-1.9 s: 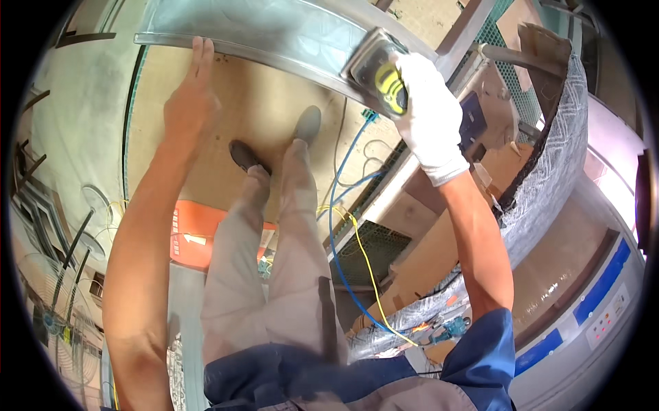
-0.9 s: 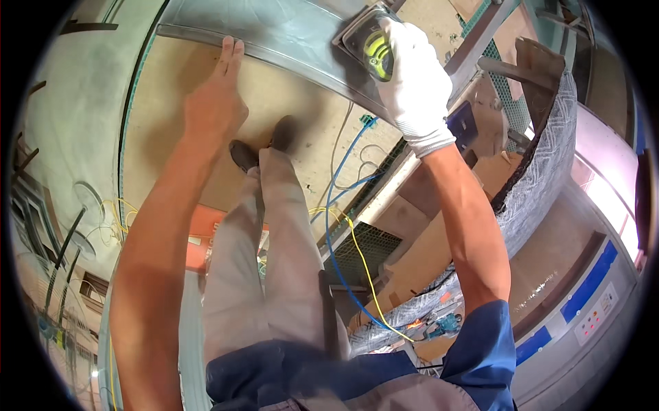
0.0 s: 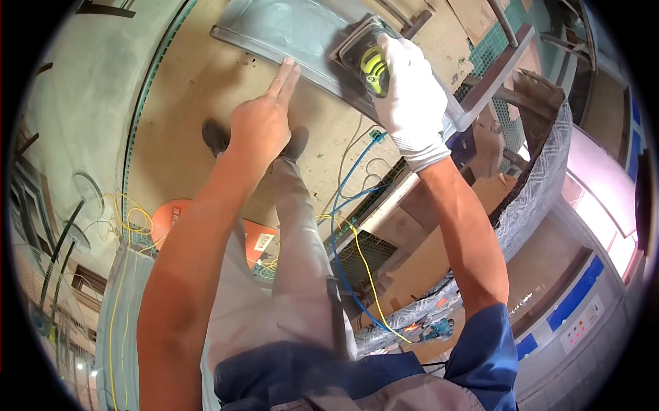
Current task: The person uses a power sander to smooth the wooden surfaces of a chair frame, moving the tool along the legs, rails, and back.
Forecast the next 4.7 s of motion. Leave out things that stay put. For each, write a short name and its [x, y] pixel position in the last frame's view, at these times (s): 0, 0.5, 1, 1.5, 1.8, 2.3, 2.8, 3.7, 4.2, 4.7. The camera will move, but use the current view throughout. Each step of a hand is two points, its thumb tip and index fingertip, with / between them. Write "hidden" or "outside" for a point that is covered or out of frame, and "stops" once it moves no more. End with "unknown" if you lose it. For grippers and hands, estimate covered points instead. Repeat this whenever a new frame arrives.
yellow-green and black power sander: [372, 62] [346, 48] [293, 20] [277, 21] [278, 22] [355, 60] [285, 38] [268, 45] [355, 94] [425, 145]
left hand: [264, 122]/[292, 70] [205, 227]/[212, 207] [196, 234]/[200, 214] [197, 232]/[199, 215] [196, 231]/[199, 214] [196, 197]/[205, 170] [255, 98]/[269, 32] [262, 78]/[255, 28] [346, 111]/[342, 73] [404, 171]/[418, 127]
right hand: [384, 83]/[378, 43] [357, 69]/[352, 25] [321, 33]/outside [309, 34]/outside [307, 43]/outside [345, 88]/[382, 26] [281, 54]/[317, 5] [264, 58]/[284, 14] [355, 108]/[376, 68] [423, 162]/[448, 130]

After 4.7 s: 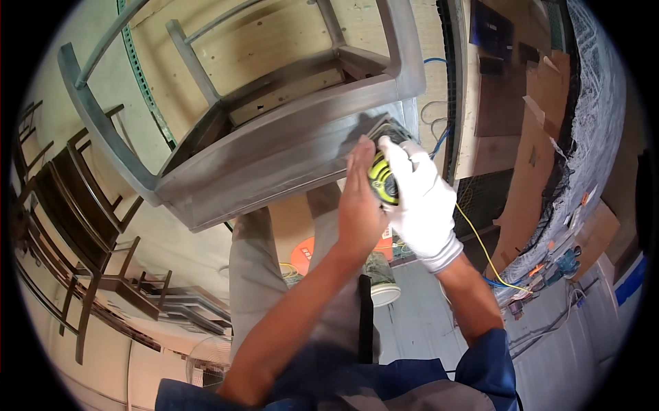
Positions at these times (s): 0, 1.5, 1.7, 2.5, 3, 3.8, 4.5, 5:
yellow-green and black power sander: [386, 164] [255, 201] [319, 179] [329, 185] [367, 150] [391, 153] [350, 158] [354, 155]
left hand: [393, 193]/[369, 145] [275, 213]/[241, 192] [339, 197]/[298, 172] [331, 210]/[324, 161] [351, 177]/[355, 126] [358, 167]/[393, 129] [339, 182]/[314, 132] [334, 186]/[303, 146]
right hand: [391, 189]/[387, 140] [253, 216]/[230, 197] [323, 196]/[297, 169] [327, 213]/[332, 165] [378, 158]/[394, 132] [396, 174]/[423, 135] [344, 174]/[350, 155] [373, 172]/[373, 143]

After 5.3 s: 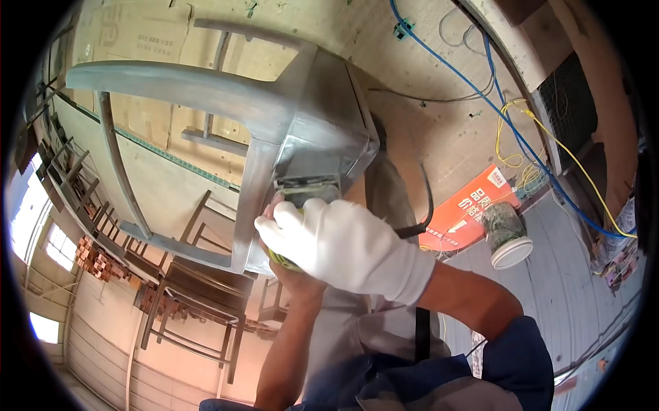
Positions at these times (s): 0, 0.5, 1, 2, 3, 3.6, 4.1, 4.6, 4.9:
yellow-green and black power sander: [303, 209] [286, 229] [280, 241] [263, 280] [395, 356] [548, 306] [591, 283] hidden hidden
left hand: [337, 234]/[277, 207] [324, 249]/[266, 218] [306, 254]/[267, 228] [292, 280]/[258, 264] [294, 275]/[289, 270] [332, 275]/[327, 268] [311, 261]/[312, 257] [294, 242]/[294, 237] [348, 254]/[343, 246]
right hand: [284, 243]/[266, 216] [279, 253]/[263, 235] [275, 263]/[259, 248] [273, 287]/[257, 277] [416, 334]/[422, 329] [538, 280]/[566, 264] [573, 256]/[606, 245] unknown

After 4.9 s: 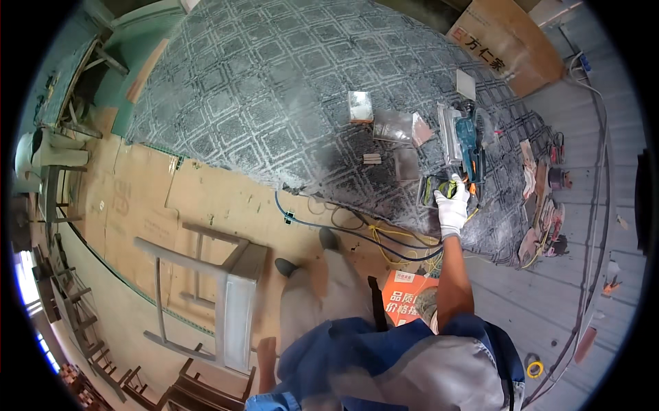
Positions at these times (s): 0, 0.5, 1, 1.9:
yellow-green and black power sander: [439, 191] [454, 172] stops
pinkish-brown sanding block: [421, 129] [412, 122] [292, 224] [241, 389]
left hand: [272, 340]/[272, 339] [276, 332]/[276, 333] [270, 297]/[277, 286] [250, 386]/[242, 375]
right hand: [435, 193]/[455, 175] [418, 132]/[418, 115] [320, 234]/[309, 211] [254, 387]/[239, 375]

